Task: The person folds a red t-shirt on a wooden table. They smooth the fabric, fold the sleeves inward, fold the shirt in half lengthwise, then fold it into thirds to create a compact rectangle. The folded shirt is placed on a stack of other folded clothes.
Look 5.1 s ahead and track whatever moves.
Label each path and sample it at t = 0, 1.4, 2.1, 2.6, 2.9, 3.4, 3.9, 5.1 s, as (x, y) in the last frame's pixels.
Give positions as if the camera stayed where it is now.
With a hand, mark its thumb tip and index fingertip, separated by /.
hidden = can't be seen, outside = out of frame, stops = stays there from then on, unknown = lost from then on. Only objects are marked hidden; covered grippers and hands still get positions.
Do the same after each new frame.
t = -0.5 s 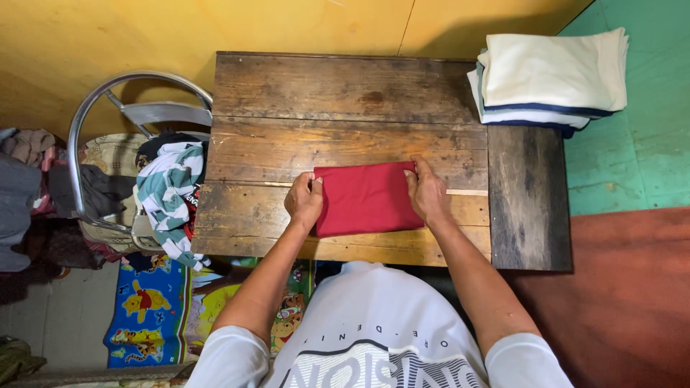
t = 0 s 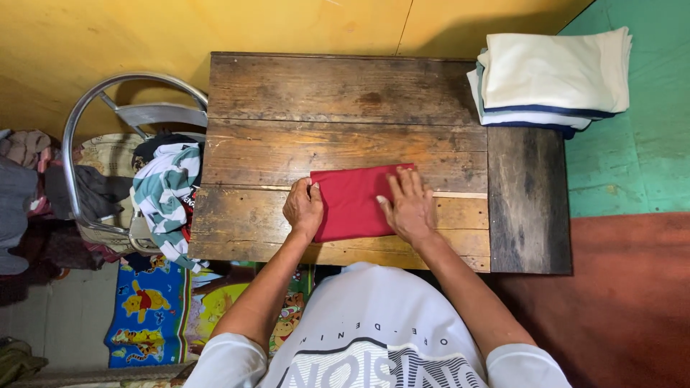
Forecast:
left hand: (314, 186)/(311, 183) (345, 209)/(328, 187) (344, 209)/(329, 188) (378, 204)/(370, 178) (352, 194)/(339, 172) (338, 192)/(322, 170) (353, 207)/(346, 181) (338, 212)/(323, 190)
right hand: (380, 198)/(390, 178) (379, 198)/(385, 178) (377, 191)/(388, 170) (379, 190)/(388, 169) (378, 189)/(389, 169) (378, 189)/(388, 169) (361, 197)/(367, 174) (394, 193)/(415, 172)

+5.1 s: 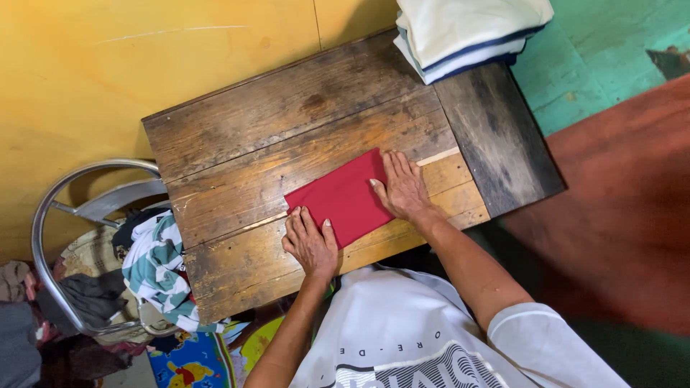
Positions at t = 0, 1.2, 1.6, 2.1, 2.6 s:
red folded t-shirt: (345, 198) (351, 203) (412, 116) outside (475, 0)
left hand: (326, 222)/(304, 208) (329, 220)/(303, 215) (391, 134)/(369, 120) (450, 16)/outside (446, 33)/(432, 11)
right hand: (371, 182)/(383, 154) (381, 187)/(387, 177) (446, 101)/(455, 93) outside outside

